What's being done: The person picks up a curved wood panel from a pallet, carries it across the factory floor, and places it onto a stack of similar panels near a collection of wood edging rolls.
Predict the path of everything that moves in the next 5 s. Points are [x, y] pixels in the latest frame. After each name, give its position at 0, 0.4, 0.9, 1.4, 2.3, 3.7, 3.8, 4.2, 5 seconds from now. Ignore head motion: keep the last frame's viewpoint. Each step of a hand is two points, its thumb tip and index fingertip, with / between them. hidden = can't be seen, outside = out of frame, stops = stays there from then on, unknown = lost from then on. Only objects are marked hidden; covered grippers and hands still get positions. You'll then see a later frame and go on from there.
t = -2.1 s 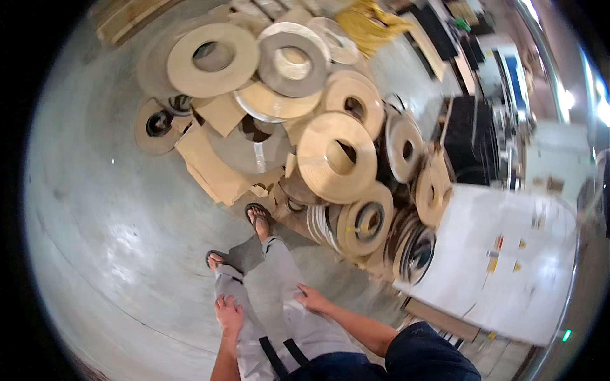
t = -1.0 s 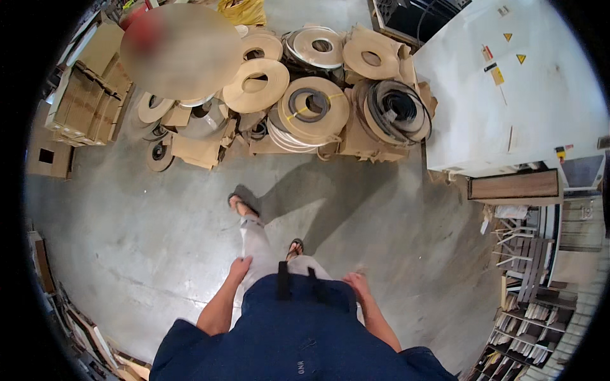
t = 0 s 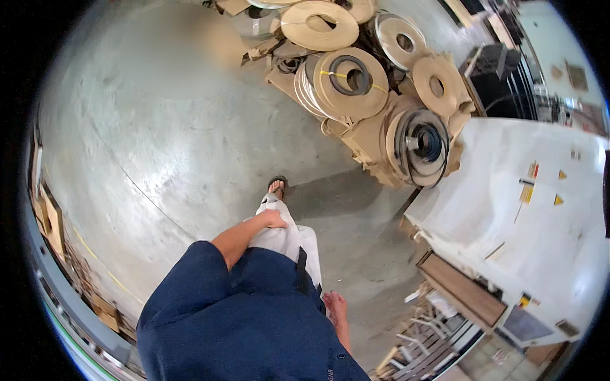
left hand: [287, 227]/[275, 216] [302, 213]/[294, 204] [302, 187]/[299, 184] [298, 190]/[294, 188] [296, 188]/[295, 186] [306, 189]/[303, 189] stops
right hand: [333, 292]/[329, 292] [350, 224]/[350, 225] [337, 110]/[350, 101] [345, 105]/[355, 104] [335, 111]/[332, 105] [396, 154]/[398, 154] [396, 154]/[397, 152] [394, 153]/[393, 150] [397, 162]/[397, 162]

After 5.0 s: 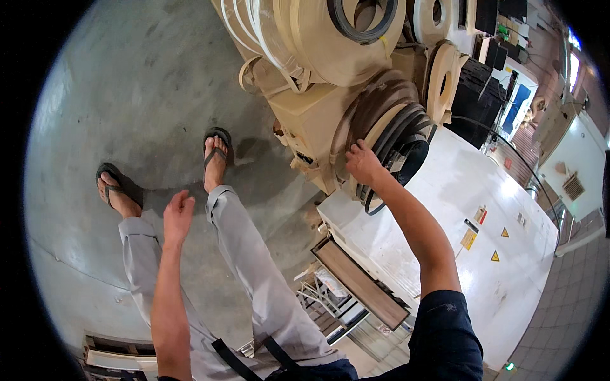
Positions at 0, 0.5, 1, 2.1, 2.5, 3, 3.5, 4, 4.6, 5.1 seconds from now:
left hand: [191, 199]/[186, 193] [193, 200]/[189, 193] [157, 248]/[151, 242] [217, 345]/[218, 341] [227, 340]/[228, 336] [240, 349]/[239, 346] [214, 367]/[211, 356] [212, 367]/[213, 361] [205, 378]/[208, 372] [236, 360]/[237, 362]
right hand: [356, 171]/[355, 167] [357, 181]/[353, 175] [294, 271]/[289, 268] [320, 263]/[319, 263] [281, 305]/[287, 303] [172, 376]/[176, 371] [185, 366]/[186, 361] [183, 379]/[184, 373] [173, 377]/[175, 375] outside

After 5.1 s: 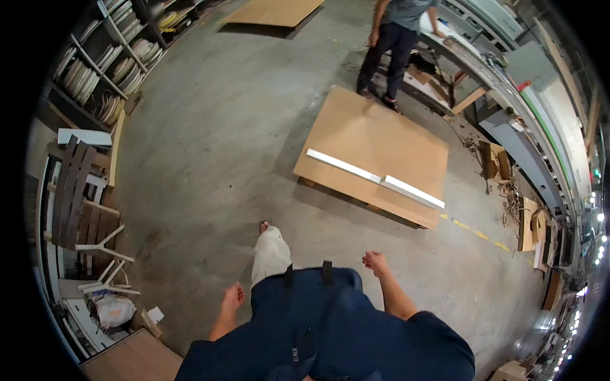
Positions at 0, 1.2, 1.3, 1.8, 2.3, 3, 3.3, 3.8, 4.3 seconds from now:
left hand: [238, 282]/[240, 288] [212, 121]/[212, 125] [217, 107]/[217, 111] [229, 59]/[228, 58] [294, 27]/[291, 29] [291, 21]/[290, 21] [324, 4]/[321, 6] [323, 3]/[321, 4] [334, 1]/[334, 3]
right hand: [366, 252]/[364, 254] [311, 111]/[308, 116] [312, 111]/[309, 116] [286, 88]/[282, 90] [317, 66]/[314, 67] [349, 24]/[347, 25] [358, 25]/[356, 27] [369, 17]/[367, 18] outside

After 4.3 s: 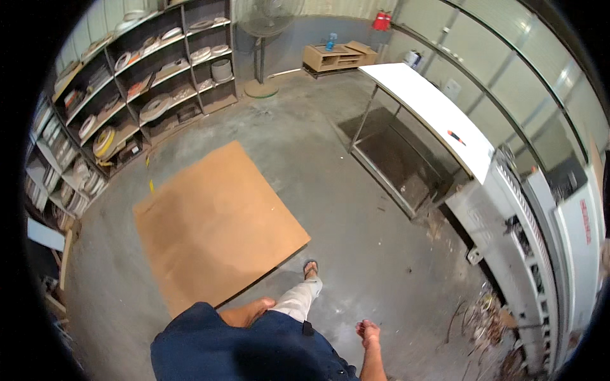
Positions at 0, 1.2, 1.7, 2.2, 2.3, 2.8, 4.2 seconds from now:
left hand: [277, 307]/[278, 309] [298, 172]/[297, 177] [290, 114]/[288, 116] [316, 82]/[315, 82] [327, 77]/[326, 78] [357, 72]/[355, 71] [444, 115]/[443, 113]
right hand: [366, 321]/[363, 323] [398, 98]/[403, 97] [401, 96]/[408, 98] [397, 93]/[404, 96] [397, 97]/[403, 101] [412, 91]/[417, 95] [469, 128]/[469, 132]

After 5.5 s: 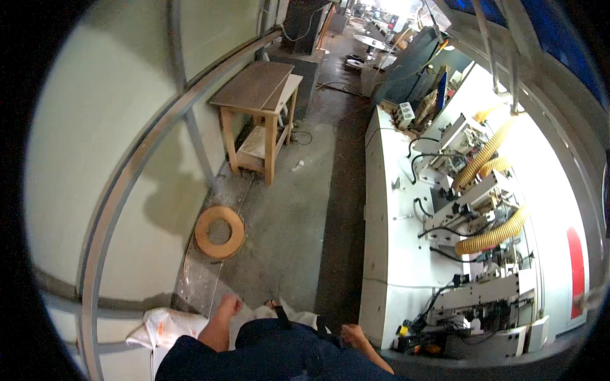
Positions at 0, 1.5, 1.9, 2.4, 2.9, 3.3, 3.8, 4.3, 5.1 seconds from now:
left hand: [234, 298]/[236, 302] [325, 112]/[325, 114] [328, 99]/[327, 99] [331, 92]/[330, 93] [338, 63]/[338, 64] [328, 61]/[328, 61] [343, 36]/[343, 36] [351, 34]/[352, 36] [352, 30]/[353, 31]
right hand: [341, 328]/[342, 330] [369, 144]/[368, 146] [361, 117]/[360, 120] [361, 94]/[359, 96] [363, 79]/[362, 80] [348, 54]/[348, 57] [332, 48]/[332, 49] [342, 49]/[343, 51] [345, 42]/[346, 43]

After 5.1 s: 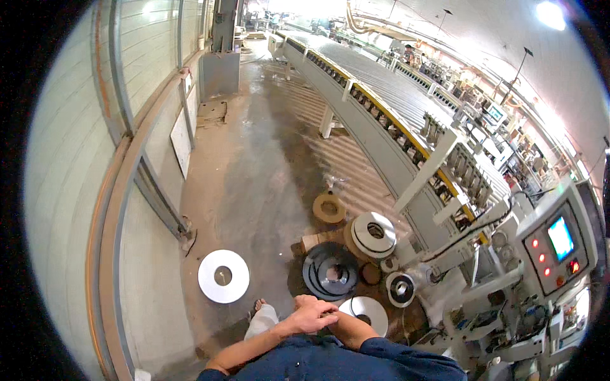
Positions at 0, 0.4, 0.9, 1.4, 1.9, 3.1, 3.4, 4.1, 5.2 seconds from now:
left hand: [335, 319]/[337, 311] [326, 224]/[330, 228] [214, 202]/[216, 206] [242, 158]/[241, 159] [264, 106]/[264, 108] [262, 74]/[262, 75] [258, 79]/[258, 80] [251, 62]/[252, 62] [245, 56]/[245, 57]
right hand: [293, 307]/[298, 306] [298, 244]/[301, 245] [318, 212]/[319, 217] [307, 150]/[306, 154] [309, 136]/[309, 138] [293, 86]/[293, 87] [290, 74]/[290, 75] [279, 63]/[279, 64] [266, 15]/[267, 14]

